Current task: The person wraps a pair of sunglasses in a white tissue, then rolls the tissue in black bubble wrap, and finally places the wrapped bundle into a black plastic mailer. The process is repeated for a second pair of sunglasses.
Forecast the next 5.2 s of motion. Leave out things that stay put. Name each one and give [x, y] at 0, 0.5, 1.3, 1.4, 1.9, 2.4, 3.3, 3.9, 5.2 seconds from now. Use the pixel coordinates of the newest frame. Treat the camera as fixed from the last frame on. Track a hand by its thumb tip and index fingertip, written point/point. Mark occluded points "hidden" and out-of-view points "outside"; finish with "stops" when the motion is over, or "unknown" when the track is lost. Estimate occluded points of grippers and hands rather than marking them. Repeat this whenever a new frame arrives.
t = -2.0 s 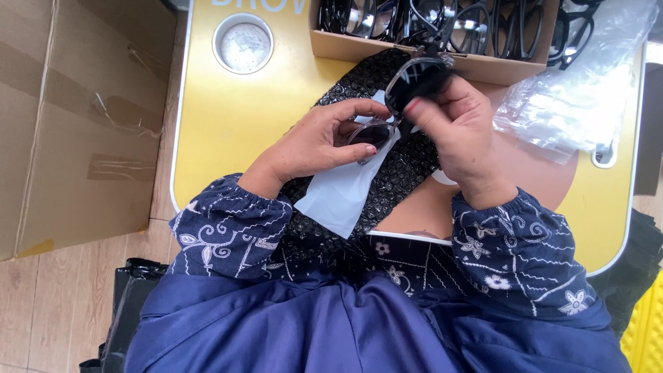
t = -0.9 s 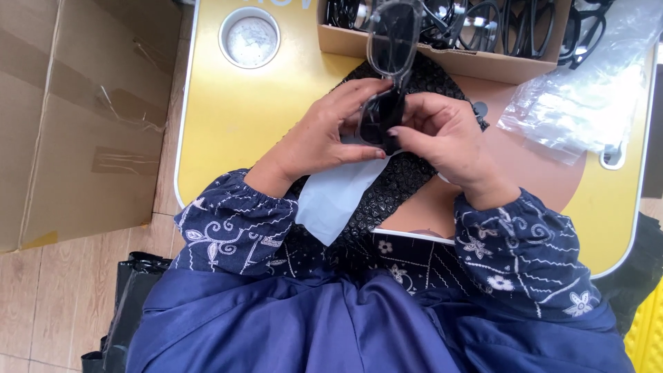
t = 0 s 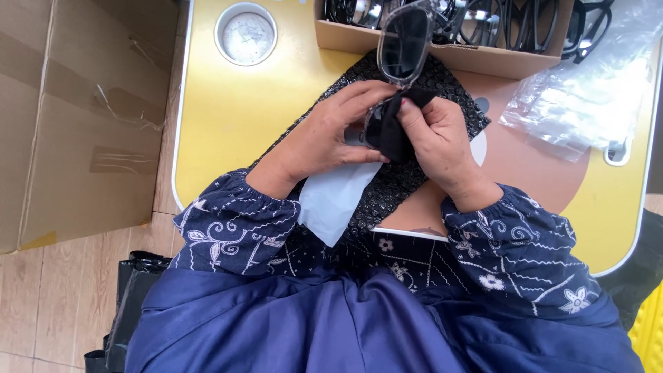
clear-framed sunglasses: [396, 86] [396, 88] [392, 83] [391, 82] [393, 84] [395, 86] [397, 90] [396, 91] [404, 108]
black cleaning cloth: [396, 124] [395, 124] [401, 126] [394, 118] [402, 125] [402, 125] [393, 119] [392, 120] [424, 80]
left hand: [392, 159]/[400, 87] [392, 160]/[401, 94] [390, 158]/[395, 89] [388, 157]/[393, 88] [391, 159]/[397, 90] [390, 158]/[397, 90] [390, 161]/[398, 97] [392, 159]/[396, 98] [389, 178]/[404, 115]
right hand: [403, 98]/[394, 118] [393, 105]/[386, 114] [402, 103]/[390, 115] [375, 124]/[379, 111] [401, 101]/[389, 115] [403, 95]/[391, 115] [369, 127]/[381, 116] [370, 125]/[384, 116] [437, 97]/[433, 73]

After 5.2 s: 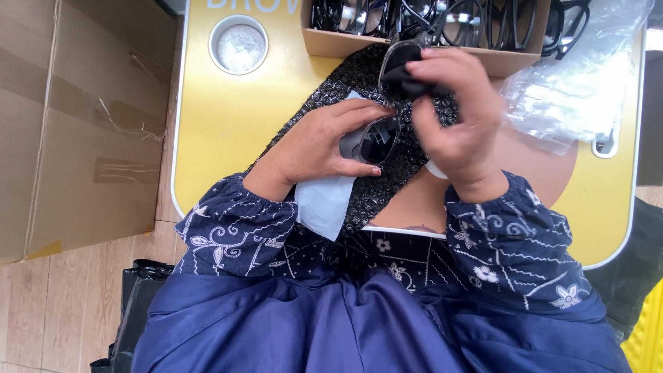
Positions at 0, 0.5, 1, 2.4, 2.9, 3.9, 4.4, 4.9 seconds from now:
clear-framed sunglasses: [392, 106] [387, 115] [387, 119] [454, 68] [465, 57] [450, 67] [447, 72] [442, 80]
black cleaning cloth: [408, 78] [394, 76] [408, 82] [462, 99] [463, 92] hidden hidden hidden
white tissue sleeve: [329, 181] [329, 181] [329, 181] [329, 181] [338, 161] [363, 194] stops
left hand: [381, 175]/[393, 113] [379, 170]/[384, 110] [378, 164]/[390, 115] [355, 115]/[353, 69] [347, 106]/[351, 102] [366, 134]/[364, 132] [368, 144]/[366, 143] [362, 137]/[366, 137]
right hand: [422, 94]/[416, 70] [428, 80]/[419, 75] [408, 87]/[420, 76] [495, 44]/[492, 30] [513, 39]/[513, 16] [500, 50]/[500, 22] [496, 45]/[481, 30] [484, 53]/[479, 37]

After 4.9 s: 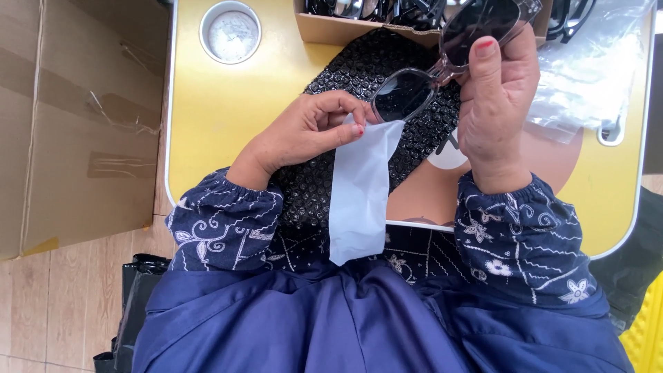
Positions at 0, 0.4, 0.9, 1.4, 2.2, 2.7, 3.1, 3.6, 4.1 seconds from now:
clear-framed sunglasses: [441, 68] [426, 83] [405, 100] [384, 88] hidden hidden hidden hidden hidden
white tissue sleeve: [360, 190] [357, 193] [350, 190] [340, 181] [334, 169] [340, 158] [334, 136] [337, 139] [348, 158]
left hand: [360, 129]/[363, 129] [362, 133]/[363, 131] [361, 127]/[361, 126] [354, 107]/[352, 107] [348, 93]/[345, 95] [354, 108]/[363, 66] [339, 81]/[331, 32] [339, 80]/[329, 35] [347, 82]/[335, 42]
right hand: [485, 38]/[480, 22] [456, 51]/[452, 39] [421, 72]/[428, 63] [389, 93]/[408, 34] [372, 116]/[377, 77] [390, 87]/[377, 81] [366, 123]/[374, 85] [351, 136]/[363, 84] [347, 149]/[367, 65]

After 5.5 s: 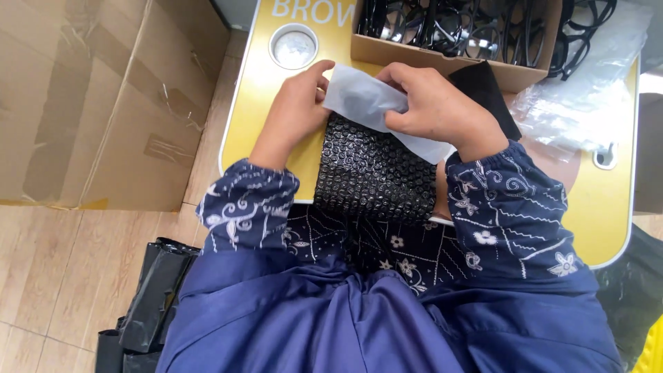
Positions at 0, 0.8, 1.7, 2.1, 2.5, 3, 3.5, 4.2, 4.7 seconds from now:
white tissue sleeve: [381, 111] [372, 124] [370, 118] [378, 113] [380, 108] [378, 105] [377, 101] [371, 100] [369, 115]
black bubble wrap sheet: [377, 161] [373, 157] [377, 155] [375, 155] [367, 149] [368, 147] [371, 145] [365, 146] [363, 150]
left hand: [328, 104]/[334, 65] [329, 76]/[345, 93] [352, 109]/[355, 88] [346, 106]/[353, 89] [341, 98]/[348, 81] [338, 96]/[342, 76] [342, 101]/[345, 63] [332, 99]/[335, 90] [348, 101]/[334, 103]
right hand: [389, 116]/[379, 90] [384, 131]/[361, 73] [387, 127]/[367, 64] [397, 126]/[395, 64] [412, 125]/[409, 61] [413, 113]/[410, 66] [419, 103]/[411, 76] [419, 107]/[415, 100] [415, 118]/[411, 113]

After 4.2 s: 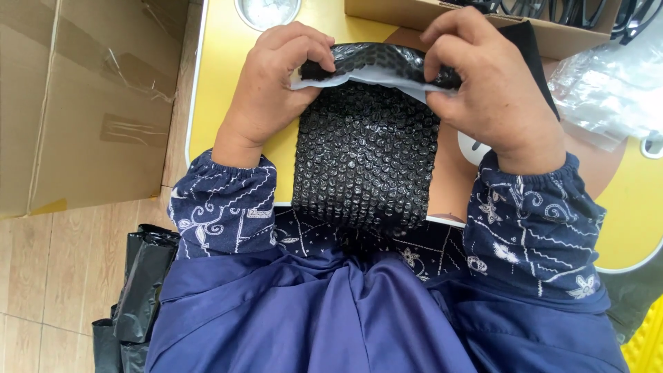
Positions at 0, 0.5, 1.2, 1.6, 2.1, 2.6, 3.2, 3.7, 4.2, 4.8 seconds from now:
white tissue sleeve: [375, 79] [373, 101] hidden hidden hidden hidden hidden hidden hidden hidden
left hand: [325, 76]/[328, 67] [345, 87]/[328, 86] [340, 99]/[345, 55] [338, 100]/[343, 54] [336, 99]/[342, 55] [336, 103]/[340, 46] [324, 85]/[334, 42] [316, 96]/[328, 79] [318, 101]/[329, 89] [335, 106]/[338, 62]
right hand: [437, 88]/[434, 80] [431, 101]/[427, 98] [404, 109]/[420, 71] [408, 107]/[410, 66] [402, 93]/[402, 46] [409, 100]/[400, 52] [405, 90]/[406, 47] [407, 103]/[407, 78] [413, 113]/[408, 86] [403, 116]/[407, 99]

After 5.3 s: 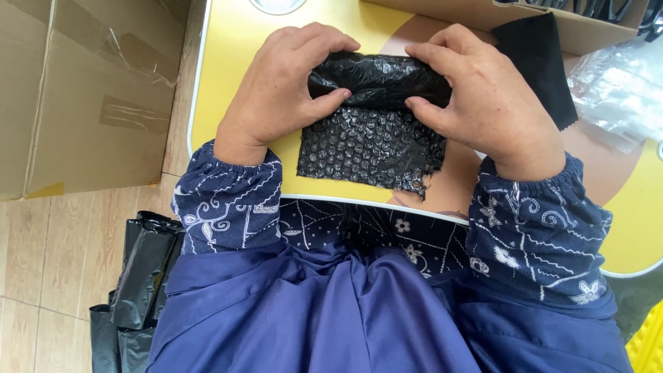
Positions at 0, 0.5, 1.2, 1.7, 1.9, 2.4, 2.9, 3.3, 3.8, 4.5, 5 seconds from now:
black bubble wrap sheet: [374, 116] [373, 108] [374, 123] [374, 121] [374, 108] [371, 96] [364, 81] [370, 89] [370, 95] [396, 94] [384, 91]
left hand: [346, 89]/[354, 51] [335, 84]/[353, 57] [355, 105]/[343, 101] [357, 128]/[355, 83] [355, 122]/[353, 74] [341, 105]/[340, 74] [331, 93]/[336, 70] [332, 102]/[339, 77] [357, 115]/[350, 70] [358, 121]/[353, 67] [344, 114]/[345, 69]
right hand: [413, 101]/[408, 46] [402, 104]/[414, 63] [393, 143]/[396, 106] [394, 140]/[394, 98] [400, 131]/[402, 86] [407, 113]/[405, 82] [407, 97]/[402, 73] [393, 108]/[400, 85] [387, 129]/[396, 73] [423, 113]/[434, 54] [415, 109]/[416, 65]

